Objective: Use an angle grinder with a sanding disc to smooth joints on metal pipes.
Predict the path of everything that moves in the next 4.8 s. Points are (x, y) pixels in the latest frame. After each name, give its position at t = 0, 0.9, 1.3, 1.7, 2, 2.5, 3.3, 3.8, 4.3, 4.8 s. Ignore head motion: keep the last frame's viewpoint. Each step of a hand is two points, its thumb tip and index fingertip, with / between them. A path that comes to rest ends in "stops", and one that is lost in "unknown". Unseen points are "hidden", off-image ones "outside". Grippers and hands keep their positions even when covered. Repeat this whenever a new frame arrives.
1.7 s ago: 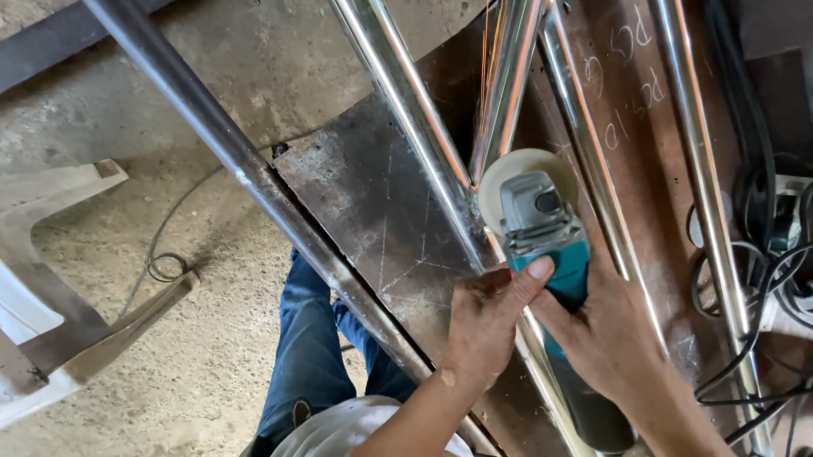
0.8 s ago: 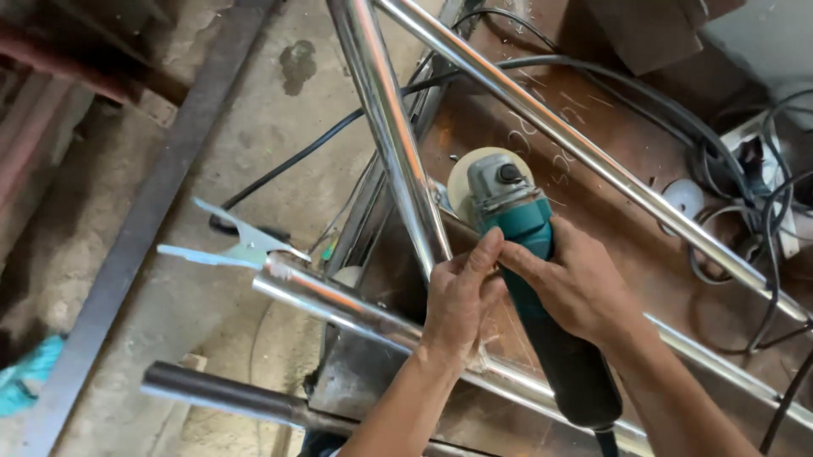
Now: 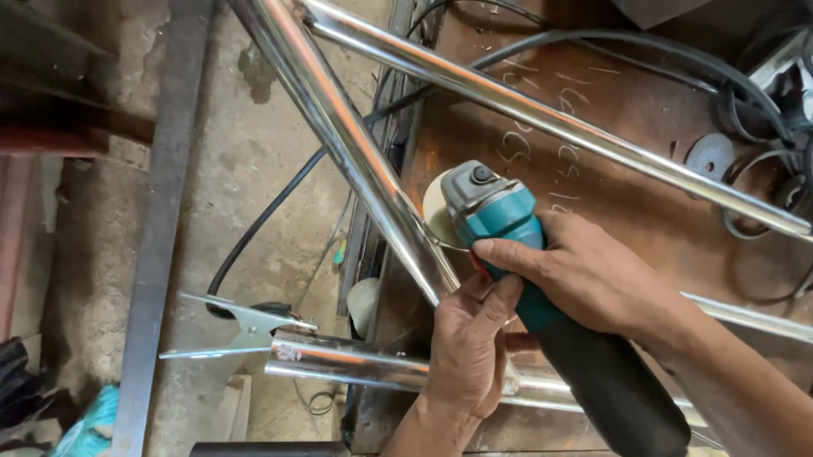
teal and black angle grinder: (540, 294) (526, 270) (531, 271) (529, 269) (533, 249) (521, 243) (524, 235) stops
left hand: (509, 284)/(525, 269) (507, 279)/(514, 258) (513, 284)/(512, 256) (515, 286)/(517, 256) (487, 238)/(513, 243) (486, 239)/(509, 242) (485, 240)/(504, 229) (495, 237)/(511, 231) (488, 238)/(499, 221) (493, 231)/(508, 226)
right hand: (487, 252)/(501, 267) (484, 251)/(505, 250) (486, 256)/(499, 242) (485, 265)/(501, 235) (500, 256)/(522, 224) (493, 255)/(513, 222) (493, 253)/(528, 218) (499, 249)/(511, 203) stops

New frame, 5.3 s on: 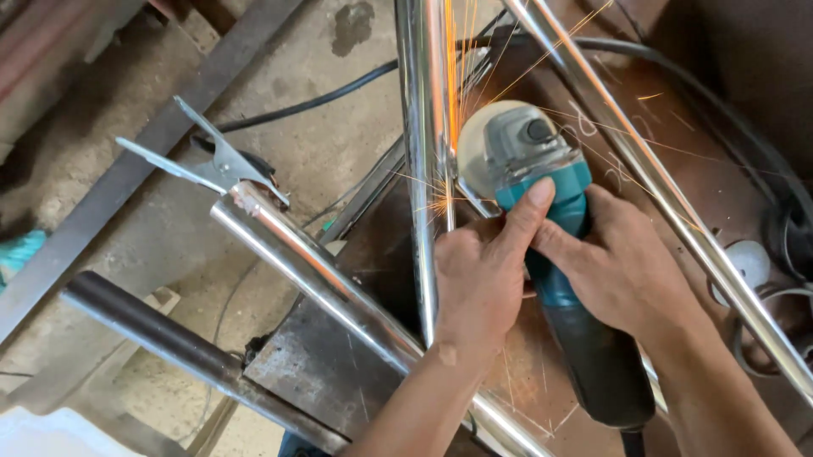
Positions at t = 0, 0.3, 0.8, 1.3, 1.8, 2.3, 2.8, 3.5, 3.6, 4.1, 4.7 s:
teal and black angle grinder: (565, 254) (564, 249) (554, 246) (555, 246) (548, 246) (551, 250) (591, 231) (551, 111) (549, 113) (550, 107) (553, 119)
left hand: (539, 198)/(544, 249) (537, 196)/(538, 244) (535, 245)/(539, 232) (538, 249)/(540, 235) (551, 258)/(549, 234) (549, 259)/(550, 234) (545, 216)/(565, 225) (524, 85)/(536, 86) (522, 79)/(535, 84) (519, 73)/(535, 82) (526, 96)/(536, 98)
right hand: (530, 225)/(546, 232) (530, 224)/(548, 234) (526, 258)/(568, 243) (530, 263)/(569, 238) (535, 271)/(571, 226) (537, 271)/(577, 222) (562, 222)/(570, 209) (527, 14)/(527, 74) (522, 14)/(524, 75) (517, 14)/(522, 74) (526, 30)/(524, 83)

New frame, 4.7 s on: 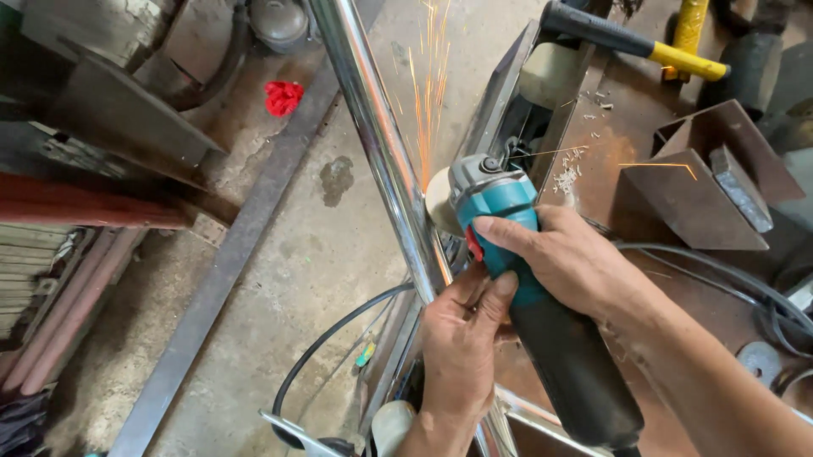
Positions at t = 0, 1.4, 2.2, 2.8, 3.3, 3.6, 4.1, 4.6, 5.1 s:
teal and black angle grinder: (533, 289) (527, 279) (518, 272) (513, 267) (508, 263) (505, 262) (500, 254) (503, 257) (503, 247)
left hand: (508, 284)/(512, 265) (508, 295)/(509, 266) (475, 278)/(504, 282) (472, 277)/(501, 279) (468, 274)/(496, 278) (463, 272)/(494, 268) (460, 274)/(489, 272) (465, 274)/(495, 270) (464, 267)/(494, 269)
right hand: (488, 228)/(499, 256) (481, 252)/(502, 259) (496, 288)/(514, 249) (497, 289)/(519, 251) (494, 288)/(516, 232) (487, 287)/(509, 244) (487, 289)/(506, 231) (493, 288)/(507, 231) (487, 278)/(511, 232)

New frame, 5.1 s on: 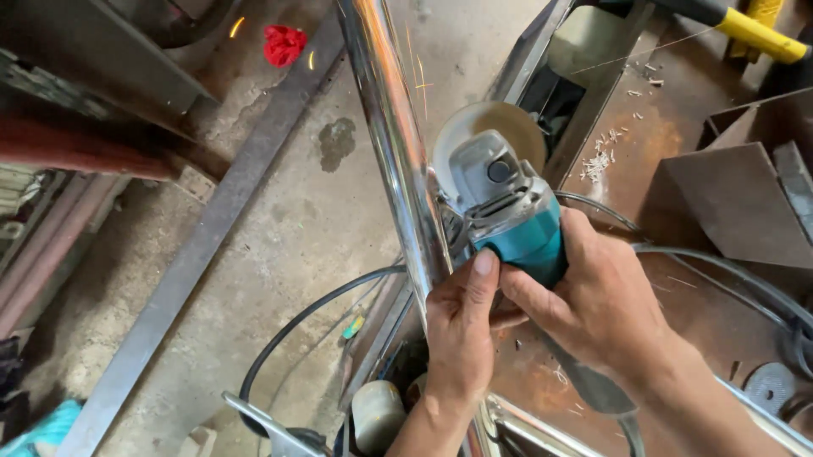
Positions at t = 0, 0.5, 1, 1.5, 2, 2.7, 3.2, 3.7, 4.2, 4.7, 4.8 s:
teal and black angle grinder: (531, 251) (540, 262) (537, 252) (547, 266) (533, 267) (529, 269) (535, 279) (535, 272) (535, 268) (534, 260) (541, 255)
left hand: (486, 269)/(517, 274) (480, 264)/(512, 267) (478, 262)/(512, 265) (523, 284)/(533, 264) (511, 282)/(526, 261) (507, 283)/(525, 273) (517, 298)/(527, 267) (518, 293)/(531, 269) (519, 288)/(528, 260) (505, 289)/(510, 249) (509, 295)/(512, 255)
right hand: (509, 283)/(541, 235) (503, 275)/(533, 250) (504, 268)/(533, 243) (526, 301)/(544, 234) (518, 301)/(550, 230) (514, 301)/(550, 232) (530, 311)/(560, 239) (529, 308)/(558, 232) (527, 315)/(548, 236) (546, 308)/(566, 232) (561, 311)/(582, 237)

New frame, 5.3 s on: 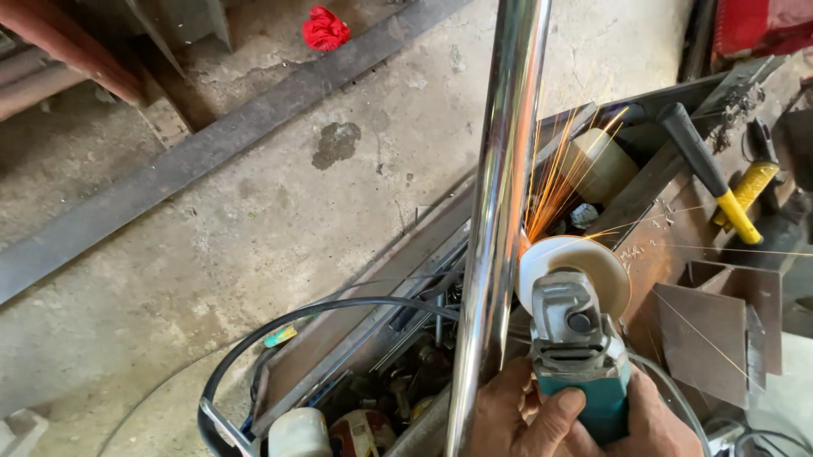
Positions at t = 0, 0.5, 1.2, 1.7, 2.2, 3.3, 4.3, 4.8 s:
teal and black angle grinder: (579, 355) (576, 359) (579, 352) (587, 352) (582, 349) (594, 346) (577, 358) (589, 363)
left hand: (569, 403)/(572, 364) (566, 408)/(568, 353) (572, 394)/(570, 373) (574, 400)/(574, 360) (575, 394)/(576, 363) (555, 387)/(580, 362) (559, 400)/(560, 359) (573, 412)/(579, 346)
right hand: (559, 410)/(607, 356) (556, 406)/(595, 351) (558, 405)/(601, 351) (563, 404)/(606, 356) (564, 406)/(607, 352) (571, 399)/(609, 345) (559, 410)/(598, 359) (616, 406)/(603, 368)

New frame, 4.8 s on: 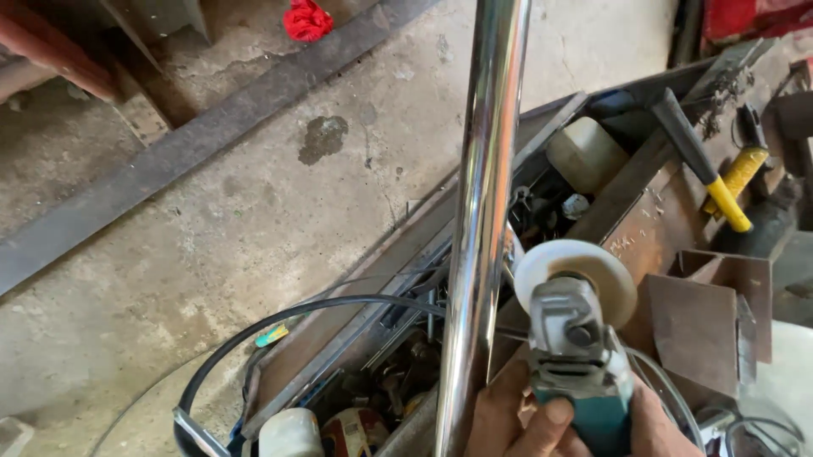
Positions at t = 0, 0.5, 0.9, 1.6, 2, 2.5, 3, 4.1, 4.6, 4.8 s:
teal and black angle grinder: (579, 359) (579, 348) (577, 342) (575, 346) (568, 352) (565, 339) (565, 338) (557, 334) (556, 337) (552, 342)
left hand: (563, 411)/(570, 343) (552, 389)/(570, 372) (550, 384)/(565, 371) (548, 379)/(563, 364) (564, 369)/(557, 355) (546, 360)/(550, 360) (546, 362)/(553, 351) (538, 355)/(540, 359) (539, 357)/(543, 355) (549, 359)/(557, 356)
right hand: (606, 400)/(593, 363) (553, 406)/(601, 348) (556, 408)/(597, 345) (550, 406)/(593, 340) (544, 402)/(571, 349) (536, 391)/(573, 331) (534, 390)/(577, 333) (528, 385)/(570, 322) (526, 387)/(572, 319) (525, 393)/(566, 325)

